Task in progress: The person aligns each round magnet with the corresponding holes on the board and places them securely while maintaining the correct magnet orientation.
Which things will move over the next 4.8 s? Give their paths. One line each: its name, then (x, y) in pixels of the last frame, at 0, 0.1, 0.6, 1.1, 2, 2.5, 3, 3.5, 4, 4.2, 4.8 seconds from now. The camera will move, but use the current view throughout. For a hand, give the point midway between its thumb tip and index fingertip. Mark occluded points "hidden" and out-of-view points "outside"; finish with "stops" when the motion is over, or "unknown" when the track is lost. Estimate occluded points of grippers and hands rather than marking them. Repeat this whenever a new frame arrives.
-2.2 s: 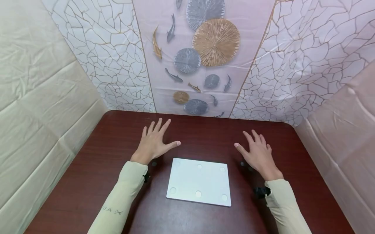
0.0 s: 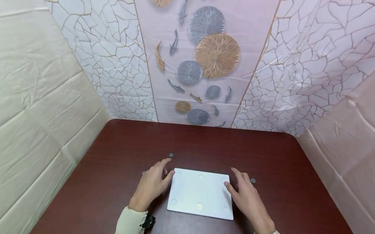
left hand: (177, 165) (178, 167) (182, 173) (181, 175) (180, 176) (178, 177) (177, 182) (176, 176) stops
right hand: (232, 174) (231, 175) (231, 182) (228, 181) (228, 182) (228, 181) (229, 183) stops

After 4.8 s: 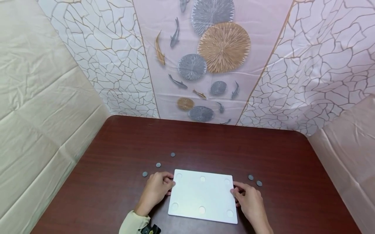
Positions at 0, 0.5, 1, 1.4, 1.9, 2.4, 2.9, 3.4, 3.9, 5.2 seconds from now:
white board with round holes: (203, 196) (203, 192) (203, 189) (203, 187) (202, 184) stops
left hand: (179, 180) (179, 177) (179, 174) (179, 173) (180, 171) stops
right hand: (235, 186) (235, 182) (234, 180) (233, 177) (232, 175) (232, 173) (232, 173) (232, 173) (232, 173) (239, 170)

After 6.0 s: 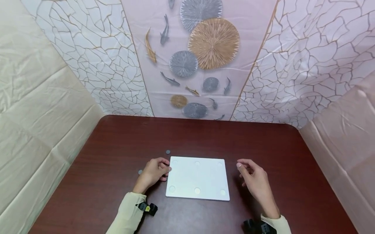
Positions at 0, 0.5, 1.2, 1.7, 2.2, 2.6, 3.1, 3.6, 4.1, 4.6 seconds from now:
right hand: (241, 162) (251, 160) (255, 169) (255, 171) (256, 173) stops

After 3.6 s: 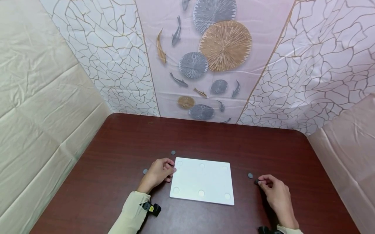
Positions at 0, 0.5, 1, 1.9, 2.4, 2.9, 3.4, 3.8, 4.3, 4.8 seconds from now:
round gray magnet: (256, 183) (256, 183) (255, 182) (253, 182) (248, 180) (245, 179) (242, 177) (238, 174) (233, 172) (229, 170)
right hand: (262, 179) (261, 179) (260, 180) (258, 179) (253, 178) (250, 176) (246, 174) (243, 172) (239, 169) (235, 167)

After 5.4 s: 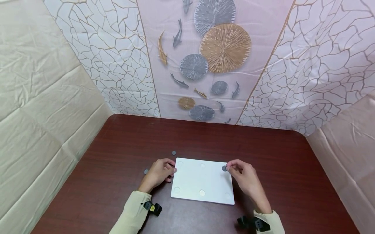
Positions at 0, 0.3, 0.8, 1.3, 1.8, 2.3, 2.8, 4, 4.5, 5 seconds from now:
round gray magnet: (224, 168) (222, 167) (218, 166) (213, 164) (209, 163) (206, 161) (201, 159) (190, 157) (185, 159) (182, 160)
right hand: (230, 166) (228, 166) (224, 164) (219, 162) (215, 161) (212, 159) (207, 157) (196, 155) (192, 157) (188, 159)

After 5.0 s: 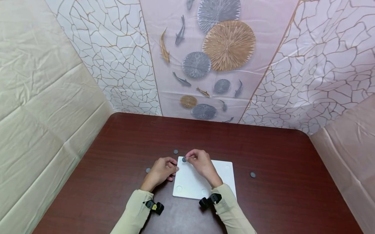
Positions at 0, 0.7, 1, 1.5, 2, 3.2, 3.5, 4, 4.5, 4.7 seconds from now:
right hand: (190, 157) (189, 159) (189, 159) (189, 159) (188, 159) (189, 157) (193, 154) (198, 154) (206, 155) (210, 156)

